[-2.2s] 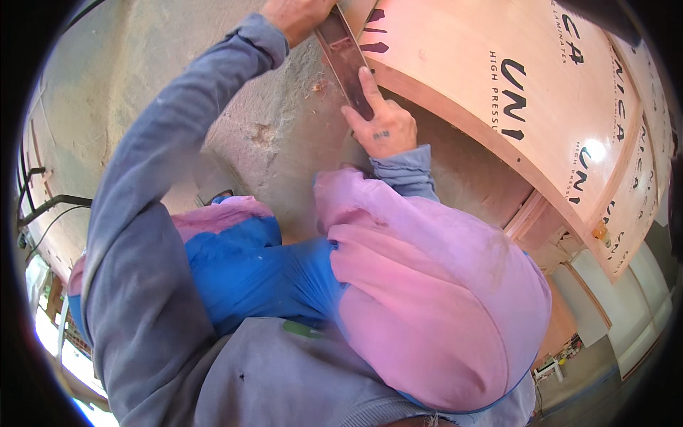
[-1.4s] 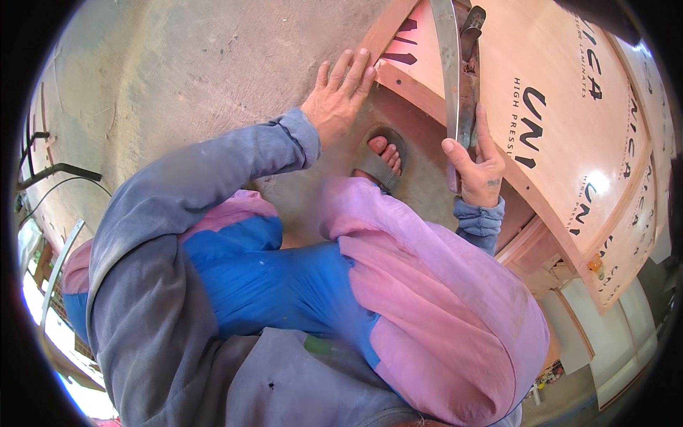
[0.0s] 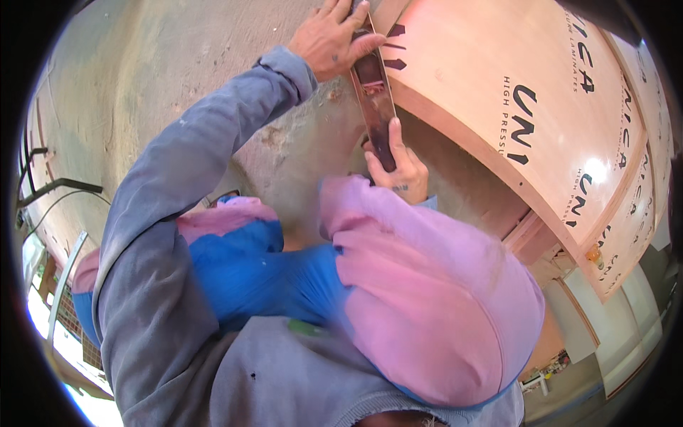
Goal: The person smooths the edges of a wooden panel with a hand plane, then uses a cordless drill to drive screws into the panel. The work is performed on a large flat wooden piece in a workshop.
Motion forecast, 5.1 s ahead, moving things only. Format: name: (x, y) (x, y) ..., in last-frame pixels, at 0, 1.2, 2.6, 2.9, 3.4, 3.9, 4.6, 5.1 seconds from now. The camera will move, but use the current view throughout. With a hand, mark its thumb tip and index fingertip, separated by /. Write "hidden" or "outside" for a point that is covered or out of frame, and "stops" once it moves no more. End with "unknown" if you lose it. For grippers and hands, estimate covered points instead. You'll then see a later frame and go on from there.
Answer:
long metal hand plane: (374, 88) (357, 73) (343, 94) (375, 106) (361, 93) (367, 65) (354, 80) (385, 103)
left hand: (374, 39)/(358, 1) (355, 35)/outside (344, 47)/(341, 13) (371, 60)/(372, 24) (359, 52)/(358, 17) (356, 24)/(368, 13) (351, 38)/(352, 6) (330, 59)/(327, 22)
right hand: (370, 157)/(393, 120) (360, 145)/(382, 105) (359, 163)/(380, 124) (369, 174)/(394, 140) (367, 167)/(388, 130) (369, 142)/(392, 104) (354, 153)/(374, 115) (403, 186)/(424, 147)

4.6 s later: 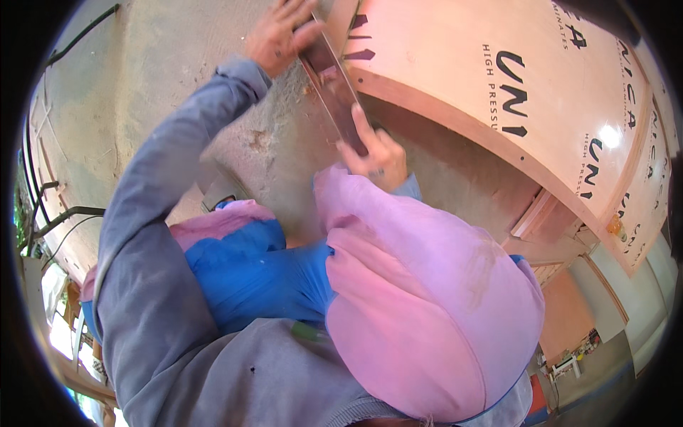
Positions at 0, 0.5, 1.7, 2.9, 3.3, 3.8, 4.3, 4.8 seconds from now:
long metal hand plane: (329, 77) (358, 94) (405, 10) stops
left hand: (317, 37)/(313, 6) (299, 62)/(289, 27) (323, 85)/(340, 79) (343, 76)/(340, 66) (324, 96)/(317, 66) (309, 96)/(330, 73) (361, 0)/outside outside
right hand: (343, 149)/(355, 108) (394, 175)/(410, 132) (499, 168)/(515, 158) (540, 172)/(553, 166) (368, 126)/(364, 93) (378, 112)/(362, 86) (373, 131)/(368, 97) (368, 130)/(361, 96)

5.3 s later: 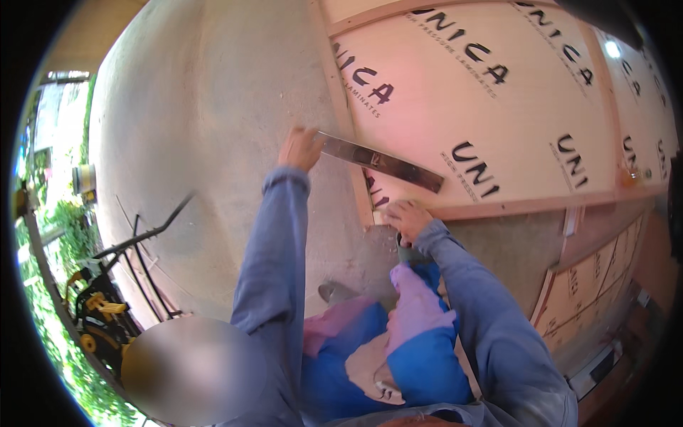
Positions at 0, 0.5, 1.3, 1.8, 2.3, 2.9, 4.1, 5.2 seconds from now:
left hand: (323, 139)/(315, 130) (279, 391)/(274, 387) unknown
right hand: (398, 235)/(387, 218) (437, 319)/(440, 314) (497, 387)/(491, 388) (416, 423)/(411, 418) (443, 406)/(439, 398) (466, 422)/(465, 416) (500, 422)/(499, 420) outside

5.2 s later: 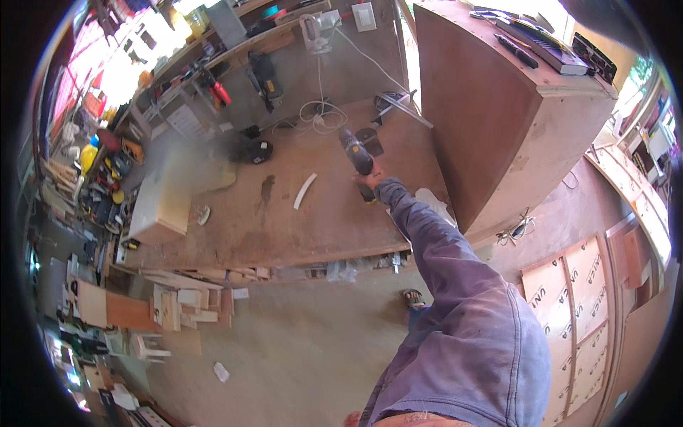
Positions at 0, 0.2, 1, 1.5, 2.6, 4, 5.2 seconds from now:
gray and yellow cordless drill: (362, 163) (379, 156) (489, 351) (576, 372) (603, 212) (604, 132) (588, 133)
left hand: (333, 389)/(334, 390) (338, 368)/(339, 369) (323, 313)/(320, 313) (590, 297)/(589, 301) (617, 189)/(614, 201) (611, 115)/(611, 121) (603, 126)/(601, 128)
right hand: (350, 177)/(359, 150) (363, 164)/(368, 158) (503, 358)/(502, 345) (582, 385)/(590, 353) (612, 202)/(613, 201) (613, 125)/(613, 125) (596, 123)/(596, 127)

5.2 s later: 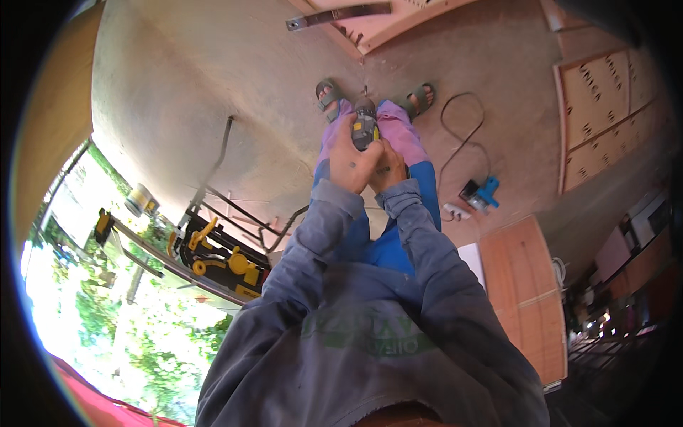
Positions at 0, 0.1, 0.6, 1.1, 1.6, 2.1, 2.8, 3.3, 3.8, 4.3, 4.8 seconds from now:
gray and yellow cordless drill: (368, 133) (357, 124) (362, 82) (362, 77) (363, 76) (362, 80) (360, 83) (360, 87) stops
left hand: (378, 141)/(351, 116) (366, 130)/(345, 110) (367, 79)/(351, 68) (366, 76)/(352, 66) (366, 72)/(354, 65) (353, 61)/(348, 61) (352, 68)/(346, 67) (350, 72)/(346, 69) stops
right hand: (359, 156)/(369, 142) (351, 147)/(361, 138) (358, 94)/(366, 86) (357, 91)/(366, 81) (362, 93)/(370, 81) (357, 96)/(368, 85) (349, 101)/(364, 92) (350, 101)/(367, 85) (348, 103)/(366, 84) (344, 99)/(362, 80) (346, 95)/(362, 79)

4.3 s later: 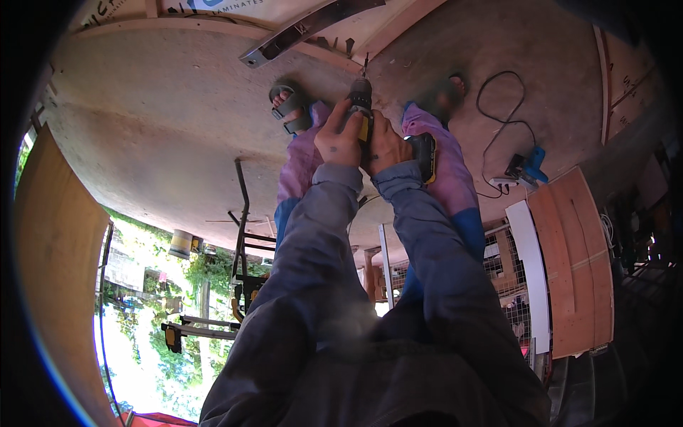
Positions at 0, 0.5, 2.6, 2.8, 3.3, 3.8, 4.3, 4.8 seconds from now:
gray and yellow cordless drill: (369, 126) (369, 127) (439, 187) (453, 177) (464, 169) (393, 152) (371, 142) (385, 132)
left hand: (355, 113)/(348, 102) (357, 116)/(348, 104) (378, 82)/(360, 57) (386, 70)/(355, 45) (376, 65)/(349, 43) (371, 120)/(381, 120) (361, 132)/(364, 123) (375, 118)/(382, 116)
right hand: (359, 147)/(375, 112) (361, 142)/(375, 111) (427, 181)/(433, 158) (444, 172)/(450, 151) (457, 164)/(461, 145) (393, 171)/(404, 140) (383, 156)/(380, 124) (394, 141)/(392, 115)

